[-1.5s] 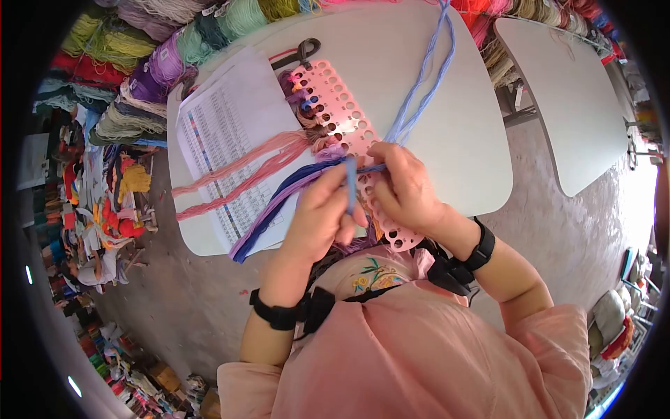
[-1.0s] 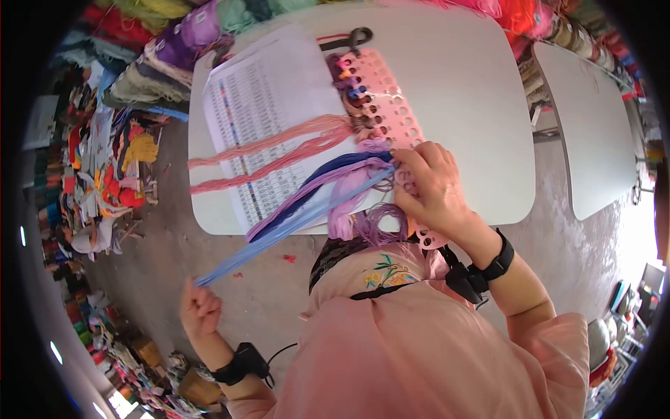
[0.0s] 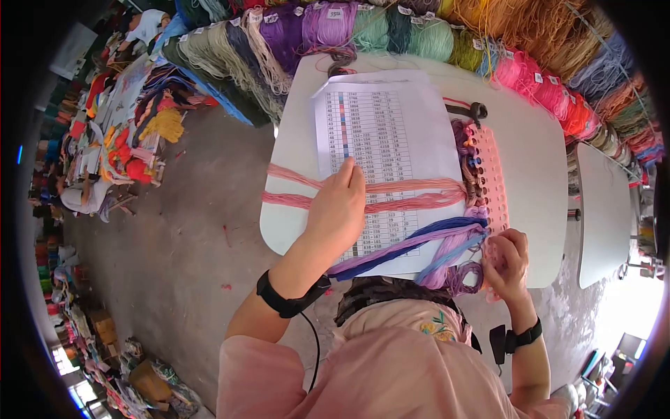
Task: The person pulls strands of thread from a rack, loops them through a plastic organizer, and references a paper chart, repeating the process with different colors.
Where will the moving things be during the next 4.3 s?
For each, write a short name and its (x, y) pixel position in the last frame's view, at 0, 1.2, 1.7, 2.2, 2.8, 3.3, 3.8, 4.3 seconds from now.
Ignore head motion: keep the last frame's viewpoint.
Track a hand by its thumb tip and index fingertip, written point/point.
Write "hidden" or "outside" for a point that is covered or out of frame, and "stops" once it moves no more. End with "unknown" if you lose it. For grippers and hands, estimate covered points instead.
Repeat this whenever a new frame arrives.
pink plastic thread organizer: (491, 199) (497, 199) (495, 198) (498, 200) (497, 200) (498, 190) (507, 212) (507, 212)

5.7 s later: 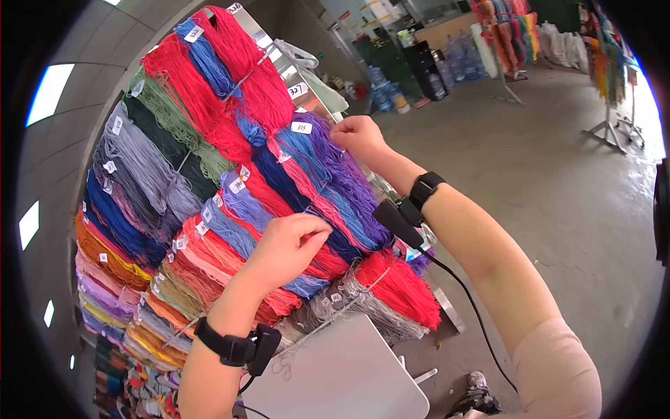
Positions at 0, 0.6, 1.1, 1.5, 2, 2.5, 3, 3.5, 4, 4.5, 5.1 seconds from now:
violet thread strands: hidden hidden (331, 143) (333, 155) (331, 405) hidden outside (182, 391) (202, 409) stops
left hand: (324, 236)/(326, 231) (328, 163)/(333, 165) (329, 152)/(335, 153) (315, 134)/(323, 135) outside unknown
right hand: (334, 138)/(335, 137) (336, 128)/(331, 128) (328, 137)/(328, 136) (337, 154)/(334, 156) (335, 314)/(321, 316) unknown

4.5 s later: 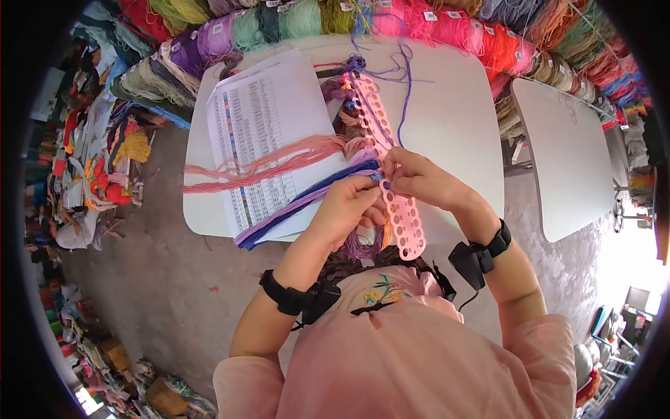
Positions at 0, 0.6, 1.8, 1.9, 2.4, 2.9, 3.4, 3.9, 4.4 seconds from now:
pink plastic thread organizer: (384, 162) (376, 162) (366, 146) (365, 147) (372, 143) (373, 145) (371, 145) (368, 138) (308, 158)
violet thread strands: (406, 100) (408, 106) (284, 216) (284, 216) (284, 216) (284, 216) (284, 216) (284, 216) hidden
left hand: (377, 188)/(384, 195) (352, 193)/(357, 190) (215, 197)/(217, 172) (232, 185)/(229, 162) (243, 183)/(240, 156) (241, 181)/(237, 150) (243, 181)/(240, 152) (241, 183)/(237, 150) (167, 217)/(166, 187)
right hand: (396, 184)/(392, 175) (396, 195)/(396, 181) (366, 210)/(367, 189) (364, 209)/(366, 190) (368, 205)/(370, 186) (370, 203)/(371, 184) (369, 204)/(370, 185) (366, 201)/(367, 183) (327, 180)/(321, 164)

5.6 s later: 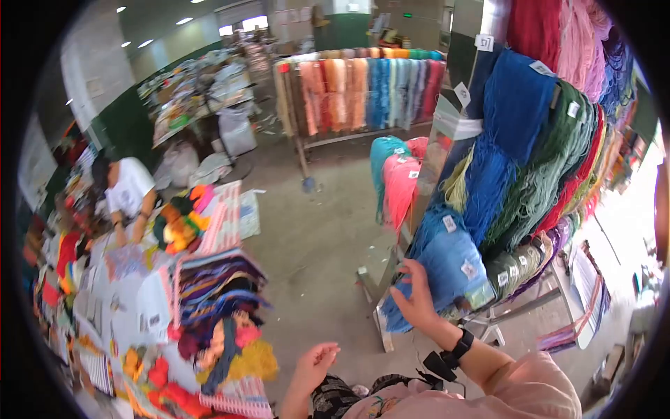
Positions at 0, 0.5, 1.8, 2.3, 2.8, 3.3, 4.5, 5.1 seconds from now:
left hand: (333, 353)/(335, 344) (345, 153)/(351, 154) (482, 77)/(485, 81) (492, 87)/(494, 91) (511, 92)/(513, 95) (530, 89)/(532, 92) (542, 91)/(545, 94) (539, 89)/(540, 95)
right hand: (396, 289)/(406, 262) (381, 182)/(381, 167) (480, 73)/(484, 76) (545, 107)/(548, 107) (552, 107)/(553, 109) (536, 91)/(537, 91) (535, 92)/(537, 95) (536, 93)/(536, 96)

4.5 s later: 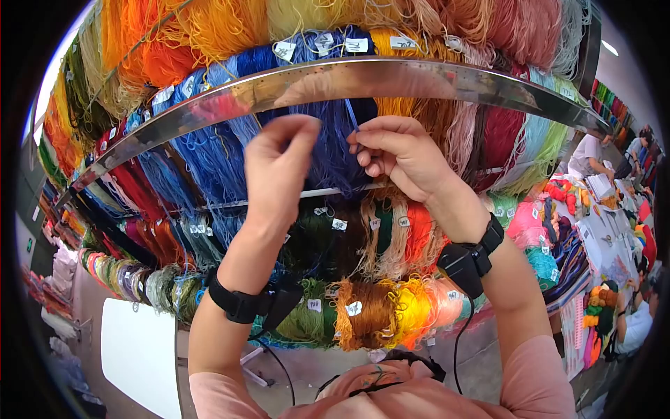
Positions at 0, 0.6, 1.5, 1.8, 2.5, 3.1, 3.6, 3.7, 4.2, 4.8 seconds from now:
indigo blue thread strands: (353, 120) (354, 136) (317, 327) (345, 352) (582, 317) (594, 225) (541, 137) (528, 124) (464, 91) (389, 68)
left hand: (315, 128)/(317, 124) (347, 121)/(355, 124) outside (394, 383)/(389, 385) (606, 309)/(604, 314) (590, 211)/(590, 214) (528, 157)/(530, 160) (517, 143)/(518, 146) (463, 110)/(464, 112) (393, 78)/(394, 78)
right hand: (364, 132)/(354, 135) (363, 131)/(356, 139) (403, 332)/(394, 332) (442, 368)/(437, 362) (611, 302)/(606, 296) (597, 219)/(595, 220) (547, 133)/(546, 135) (535, 118)/(535, 120) (472, 82)/(473, 84) (387, 57)/(386, 59)

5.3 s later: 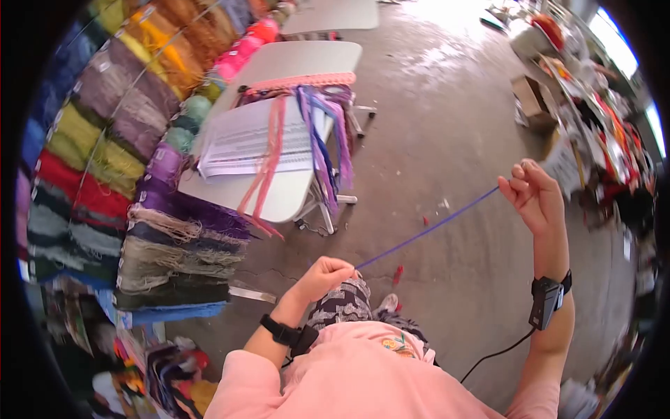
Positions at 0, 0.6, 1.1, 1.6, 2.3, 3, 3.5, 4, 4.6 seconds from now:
indigo blue thread strands: (429, 229) (352, 102) (315, 53) (315, 52) (316, 55) (303, 69) (311, 124) stops
left hand: (350, 273)/(354, 280) (348, 102)/(358, 99) (318, 78)/(320, 77) (312, 74)/(316, 73) (313, 81)/(316, 83) (309, 99)/(318, 102) (274, 198)/(266, 202) (276, 154)/(260, 149) (276, 151)/(257, 146)
right hand: (531, 165)/(528, 166) outside (313, 77)/(311, 77) (327, 71)/(312, 68) (327, 73)/(313, 70) (326, 77)/(311, 75) (323, 81)/(313, 78) stops

